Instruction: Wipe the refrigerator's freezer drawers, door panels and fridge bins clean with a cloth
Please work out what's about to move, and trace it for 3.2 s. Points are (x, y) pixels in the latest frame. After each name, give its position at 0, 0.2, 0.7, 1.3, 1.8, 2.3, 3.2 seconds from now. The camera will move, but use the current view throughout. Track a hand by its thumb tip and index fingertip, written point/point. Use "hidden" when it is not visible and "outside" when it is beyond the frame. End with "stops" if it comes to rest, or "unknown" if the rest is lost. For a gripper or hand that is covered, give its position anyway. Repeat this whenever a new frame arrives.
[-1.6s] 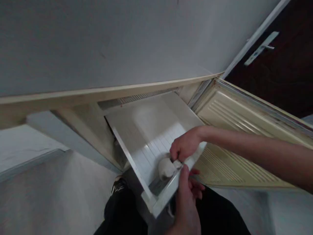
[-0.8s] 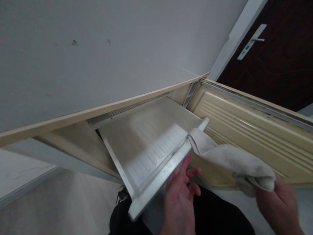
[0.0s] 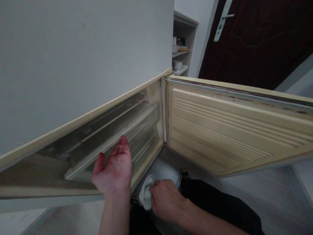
white cleaning cloth: (146, 193) (149, 196) (142, 200) (165, 181) (186, 148) (179, 140) (158, 150)
large clear-fronted freezer drawer: (115, 145) (114, 140) (116, 138) stops
white clear-fronted freezer drawer: (136, 157) (136, 157) (134, 150) (133, 151) (140, 158) (143, 161) (145, 163)
left hand: (103, 154)/(111, 141) (99, 151)/(112, 137) (117, 161)/(125, 156) (120, 153)/(130, 152) (141, 170)/(146, 167) (153, 176)/(157, 176) (158, 182)/(167, 180)
right hand: (155, 199)/(153, 198) (160, 201)/(159, 201) (151, 208)/(151, 209) (172, 165)/(170, 166) (195, 140)/(195, 134) (175, 134)/(177, 133) (155, 144)/(155, 146)

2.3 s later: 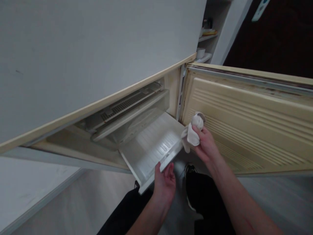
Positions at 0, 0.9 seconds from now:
white cleaning cloth: (193, 133) (170, 139)
left hand: (162, 162)/(165, 162) (166, 168)/(174, 168)
right hand: (190, 126)/(191, 125) (167, 133)/(166, 135)

